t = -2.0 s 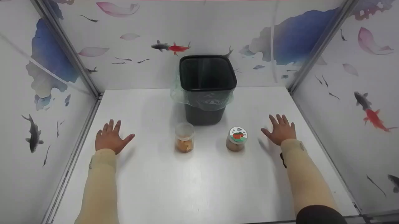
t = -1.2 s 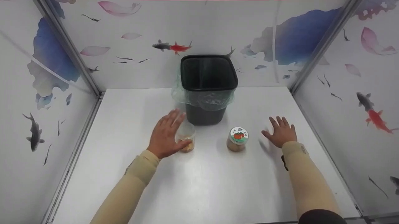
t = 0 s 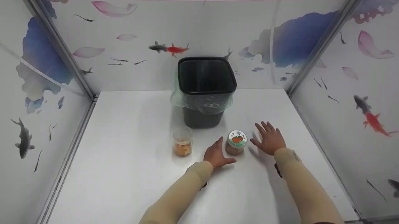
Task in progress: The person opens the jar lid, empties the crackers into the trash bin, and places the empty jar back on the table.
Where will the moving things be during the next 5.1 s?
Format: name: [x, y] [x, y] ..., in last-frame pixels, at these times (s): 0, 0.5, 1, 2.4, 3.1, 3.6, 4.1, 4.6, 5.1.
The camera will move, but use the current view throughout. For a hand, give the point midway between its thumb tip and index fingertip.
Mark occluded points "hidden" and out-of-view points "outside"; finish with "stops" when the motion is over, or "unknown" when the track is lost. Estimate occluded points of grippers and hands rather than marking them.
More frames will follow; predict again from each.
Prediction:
right hand: [256, 132] [254, 133] [253, 134] [239, 139] stops

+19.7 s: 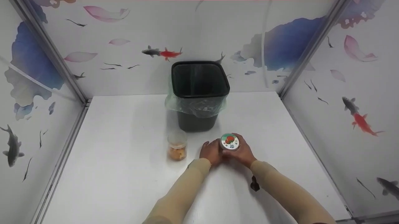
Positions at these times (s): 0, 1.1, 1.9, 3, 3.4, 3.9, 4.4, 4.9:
white and green printed jar lid: [230, 141] [229, 142] [230, 141] [252, 133] [250, 138] stops
right hand: [230, 143] [231, 144] [231, 142] [253, 134] [253, 139] [252, 141] [253, 142] [256, 126]

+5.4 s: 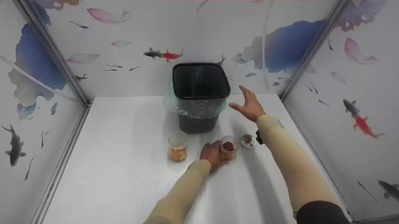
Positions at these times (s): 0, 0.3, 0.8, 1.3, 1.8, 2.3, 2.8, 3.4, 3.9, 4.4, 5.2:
clear plastic cracker jar: [229, 148] [229, 149] [229, 149] [230, 149] [214, 148] [181, 114] [165, 75] [171, 74] [181, 76] [185, 75] [173, 71]
left hand: [229, 151] [230, 152] [229, 151] [229, 151] [215, 150] [184, 117] [167, 80] [171, 79] [179, 74] [186, 72] [174, 73]
right hand: [237, 97] [228, 90] [225, 90] unknown

